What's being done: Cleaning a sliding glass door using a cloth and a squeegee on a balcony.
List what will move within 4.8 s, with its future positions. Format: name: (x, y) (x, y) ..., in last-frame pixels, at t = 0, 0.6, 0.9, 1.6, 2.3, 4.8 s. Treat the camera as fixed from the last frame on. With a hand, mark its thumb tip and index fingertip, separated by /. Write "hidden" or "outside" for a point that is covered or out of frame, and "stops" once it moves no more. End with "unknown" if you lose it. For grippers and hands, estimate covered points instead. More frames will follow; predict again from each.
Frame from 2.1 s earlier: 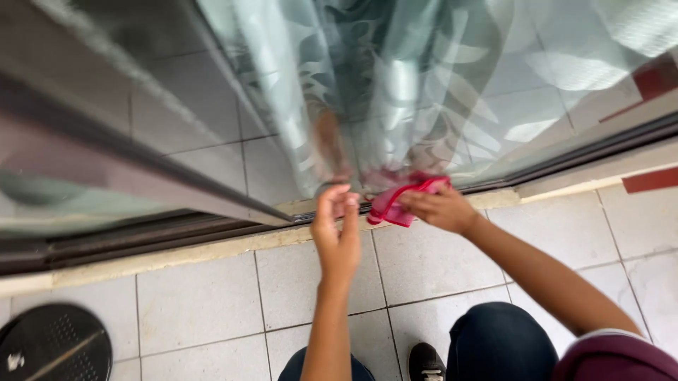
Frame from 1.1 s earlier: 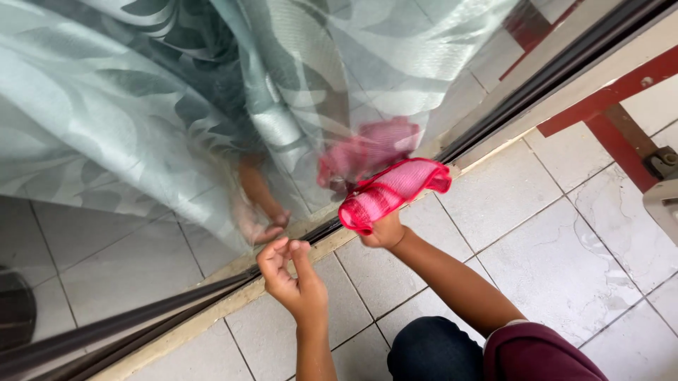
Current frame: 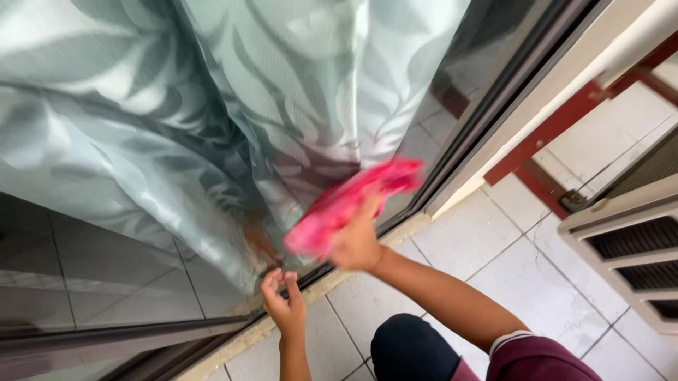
pink and red striped cloth: (350, 204) (249, 220) (205, 284) (168, 298) (50, 284) hidden
left hand: (288, 275)/(280, 273) outside outside outside unknown
right hand: (325, 239)/(348, 190) (253, 262)/(242, 248) (237, 320)/(190, 312) (202, 296)/(161, 305) (85, 303)/(48, 302) unknown

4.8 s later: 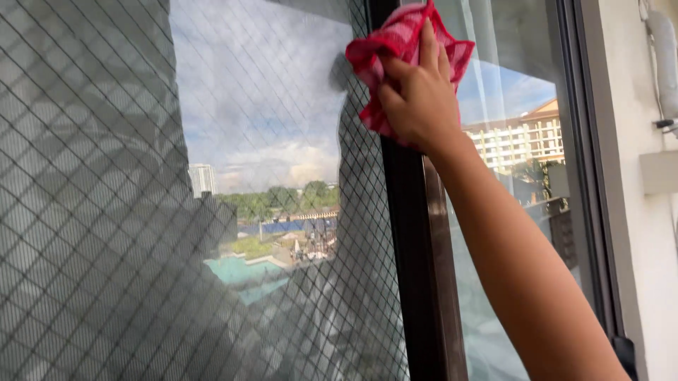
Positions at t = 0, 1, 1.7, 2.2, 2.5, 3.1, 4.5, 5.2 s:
pink and red striped cloth: (406, 58) outside outside outside outside outside outside outside
right hand: (380, 90)/(379, 71) outside outside outside outside outside outside outside

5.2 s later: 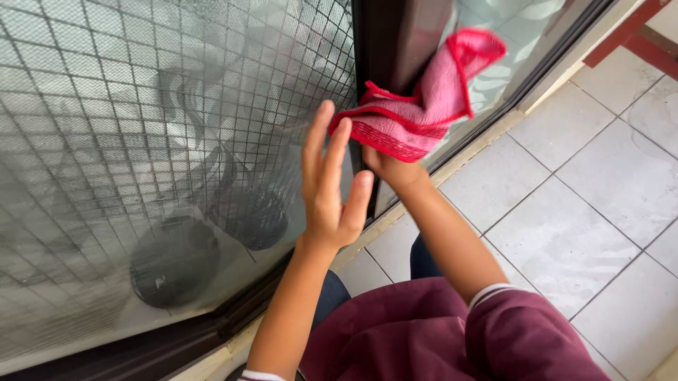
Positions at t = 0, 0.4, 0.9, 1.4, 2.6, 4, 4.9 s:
pink and red striped cloth: (418, 108) (405, 157) (407, 158) (401, 204) hidden hidden hidden
left hand: (365, 167)/(343, 116) (400, 146)/(375, 98) (410, 140)/(380, 90) (412, 140)/(384, 87) unknown
right hand: (359, 135)/(357, 117) (369, 175)/(372, 156) (375, 161)/(377, 140) (375, 200)/(372, 199) unknown

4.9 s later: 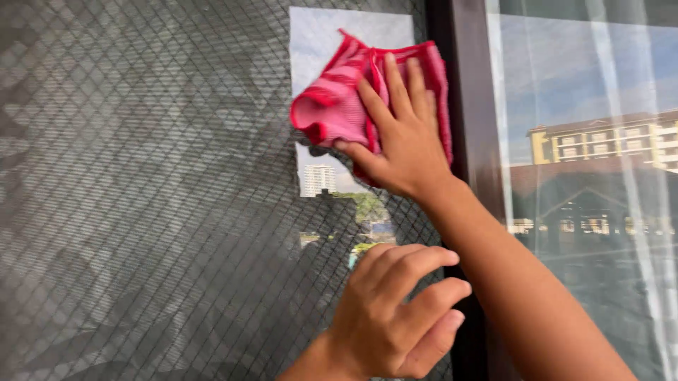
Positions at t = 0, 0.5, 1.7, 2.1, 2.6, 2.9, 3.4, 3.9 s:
pink and red striped cloth: (373, 101) (387, 45) outside outside outside (23, 182) (112, 184) (438, 192)
left hand: (455, 316)/(458, 288) outside outside outside outside outside outside outside
right hand: (340, 148)/(361, 80) (336, 32)/outside outside outside outside outside (56, 215)/(86, 151) (396, 196)/(422, 161)

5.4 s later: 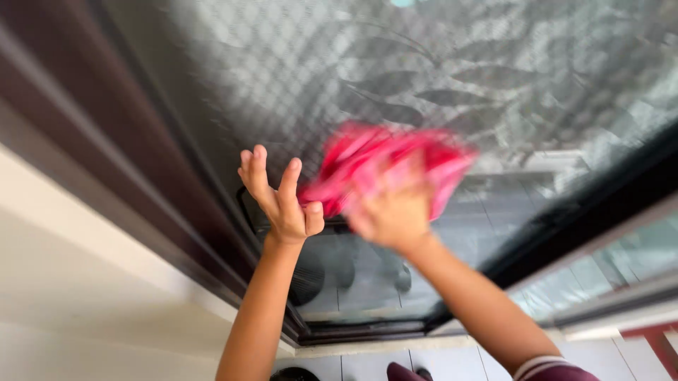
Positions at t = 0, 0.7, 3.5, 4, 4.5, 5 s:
pink and red striped cloth: (383, 167) (343, 234) hidden hidden hidden (252, 170)
left hand: (312, 201)/(293, 158) (341, 237)/(317, 201) unknown
right hand: (345, 199)/(351, 170) (338, 263)/(330, 244) unknown

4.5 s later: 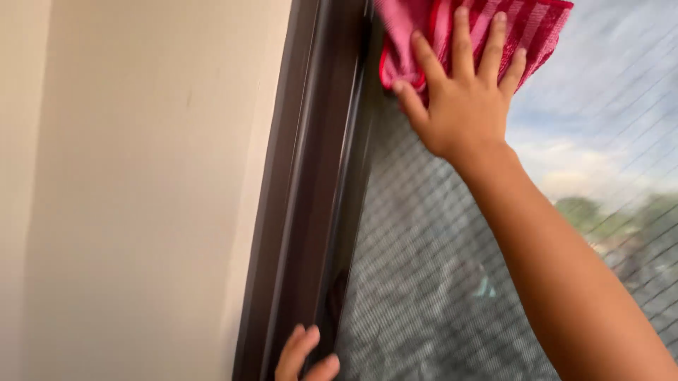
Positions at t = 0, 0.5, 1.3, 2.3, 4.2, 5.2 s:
pink and red striped cloth: (466, 40) (327, 354) (320, 253) (372, 348) outside outside
left hand: outside/(322, 352) outside outside outside unknown
right hand: (395, 85)/(418, 35) outside/(334, 361) (310, 266)/(317, 235) outside/(366, 343) outside outside

